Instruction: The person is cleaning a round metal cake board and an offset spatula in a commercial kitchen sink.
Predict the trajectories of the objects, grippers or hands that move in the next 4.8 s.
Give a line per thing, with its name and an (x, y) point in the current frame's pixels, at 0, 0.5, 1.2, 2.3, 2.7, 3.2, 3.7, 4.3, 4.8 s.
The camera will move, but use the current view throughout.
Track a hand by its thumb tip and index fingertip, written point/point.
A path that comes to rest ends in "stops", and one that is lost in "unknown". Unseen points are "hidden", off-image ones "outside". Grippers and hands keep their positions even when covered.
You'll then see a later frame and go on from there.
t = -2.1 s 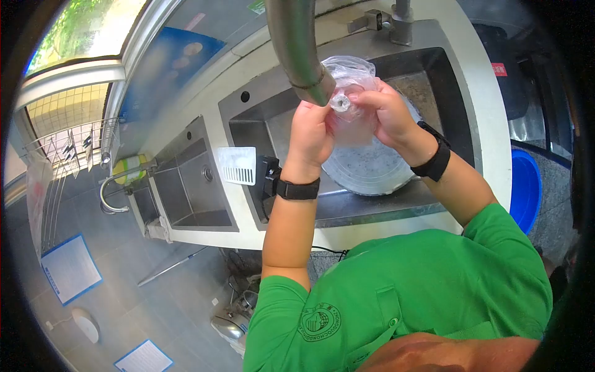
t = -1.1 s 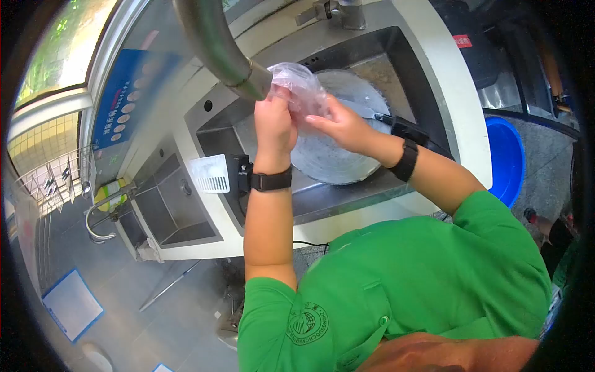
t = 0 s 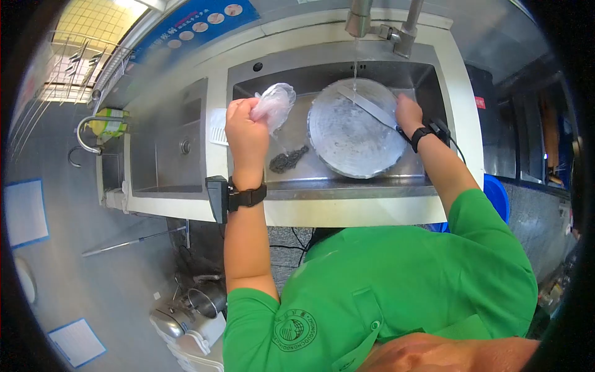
clear plastic piping bag with pink residue: (275, 105) (306, 92) (361, 64) (340, 84) (254, 145) (240, 175) (243, 174) (250, 175) (245, 182)
offset spatula with black handle: (377, 113) (377, 113) (377, 113) (377, 113) (378, 112) (372, 85) (391, 99) (393, 106) (335, 53)
thin wooden toothpick: hidden (342, 50) hidden (298, 53) (249, 116) (207, 186) (210, 184) (216, 182) (214, 190)
left hand: (259, 110)/(258, 99) (292, 88)/(294, 79) (346, 61)/(342, 53) (302, 46)/(322, 47) (195, 147)/(206, 143) (195, 180)/(205, 179) (199, 177)/(210, 178) (206, 174)/(217, 174) (204, 181)/(213, 183)
right hand: (399, 99)/(401, 100) (350, 61)/(348, 59) (375, 53)/(383, 52) (359, 64)/(357, 43) (400, 142)/(400, 130) (396, 124)/(398, 109) (426, 139)/(424, 123) (428, 143)/(426, 128) (372, 84)/(370, 69)

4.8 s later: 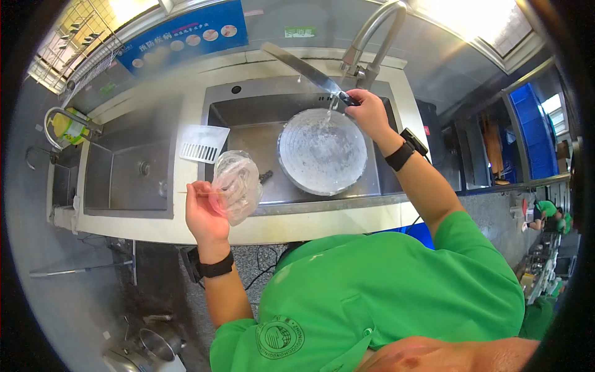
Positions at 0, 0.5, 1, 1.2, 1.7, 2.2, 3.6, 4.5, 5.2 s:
clear plastic piping bag with pink residue: (235, 186) (237, 189) (254, 172) (260, 165) (258, 163) (261, 161) (265, 162) stops
offset spatula with black handle: (319, 79) (317, 72) (317, 92) (314, 96) (303, 93) (307, 97) (305, 89) (326, 90) (327, 95)
thin wooden toothpick: (200, 193) (204, 197) (222, 178) (228, 169) (229, 168) (233, 164) (238, 165) stops
left hand: (189, 182)/(200, 184) (190, 188)/(203, 190) (209, 169)/(220, 171) (215, 161)/(227, 163) (216, 159)/(227, 160) (220, 156)/(232, 158) (225, 156)/(235, 158) (228, 159)/(237, 160) (229, 160)/(238, 161)
right hand: (351, 106)/(350, 93) (349, 100)/(347, 88) (351, 116)/(348, 105) (346, 118)/(344, 107) (331, 115)/(330, 106) (340, 117)/(338, 109) (334, 109)/(332, 100) (338, 109)/(330, 109) (339, 115)/(330, 115)

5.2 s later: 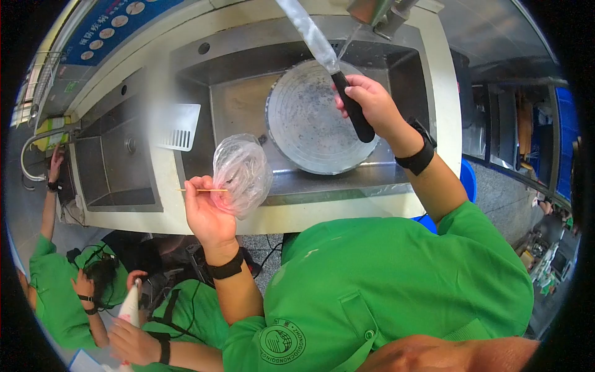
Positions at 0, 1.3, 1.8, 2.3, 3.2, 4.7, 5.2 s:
clear plastic piping bag with pink residue: (241, 175) hidden hidden (259, 137) (261, 204) stops
offset spatula with black handle: (326, 56) hidden hidden (328, 82) (369, 137) (381, 136) (377, 108)
thin wooden toothpick: (204, 190) hidden hidden hidden (222, 223) stops

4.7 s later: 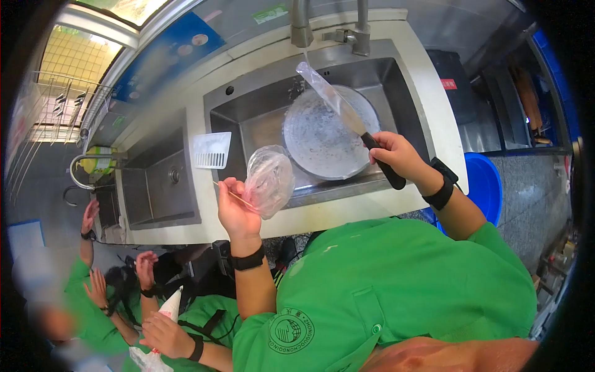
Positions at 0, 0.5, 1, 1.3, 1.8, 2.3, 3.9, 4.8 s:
offset spatula with black handle: (350, 116) (334, 93) (336, 94) (332, 89) (317, 87) (327, 91) (320, 75) (312, 65)
thin wooden toothpick: (235, 195) (234, 199) (234, 197) (236, 197) (234, 201) (235, 202) hidden (238, 208)
right hand: (372, 151)/(370, 151) (362, 132)/(357, 130) (366, 133)/(358, 127) (360, 127)/(357, 127) (345, 115)/(343, 118) (358, 123)/(350, 121) (345, 106)/(340, 106) (341, 91)/(334, 91)

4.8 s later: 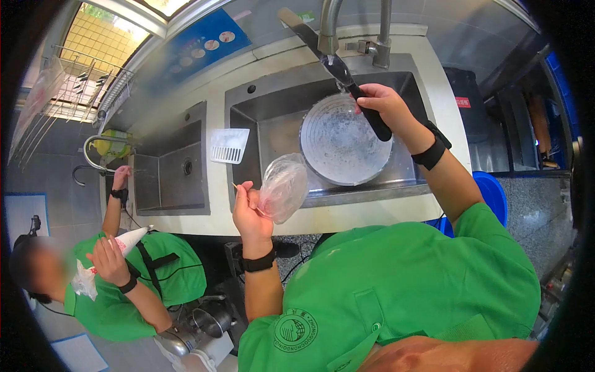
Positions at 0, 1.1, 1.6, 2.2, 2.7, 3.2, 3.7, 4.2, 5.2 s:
clear plastic piping bag with pink residue: (284, 187) (277, 176) (274, 178) (275, 183) (277, 182) (274, 185) (271, 189) (271, 192) (272, 184)
offset spatula with black handle: (337, 70) (347, 81) (362, 114) (320, 130) stops
thin wooden toothpick: (251, 200) (252, 180) (247, 182) (250, 187) (252, 185) (249, 191) stops
left hand: (238, 185)/(250, 182) (245, 165)/(255, 161) (241, 169)/(250, 166) (242, 174)/(251, 171) (245, 173)/(254, 170) unknown
right hand: (360, 97)/(353, 97) (370, 119)/(369, 114) (393, 139)/(392, 130) (352, 157)/(349, 136) (334, 164)/(326, 143) (352, 161)/(344, 139) (357, 151)/(348, 138) (370, 159)/(356, 146) (335, 93)/(331, 98)

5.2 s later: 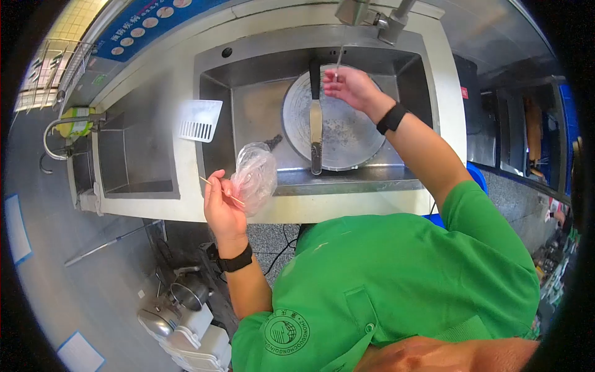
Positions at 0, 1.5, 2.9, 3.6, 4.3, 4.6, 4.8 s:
thin wooden toothpick: (222, 191) (226, 197) (227, 198) (222, 201) (228, 197) (234, 196) hidden
right hand: (333, 66)/(327, 71) (366, 49)/(359, 54) (373, 44)/(370, 49) (339, 12)/(328, 20) (360, 69)/(359, 63) (360, 81)/(368, 73) (365, 83)/(371, 83)

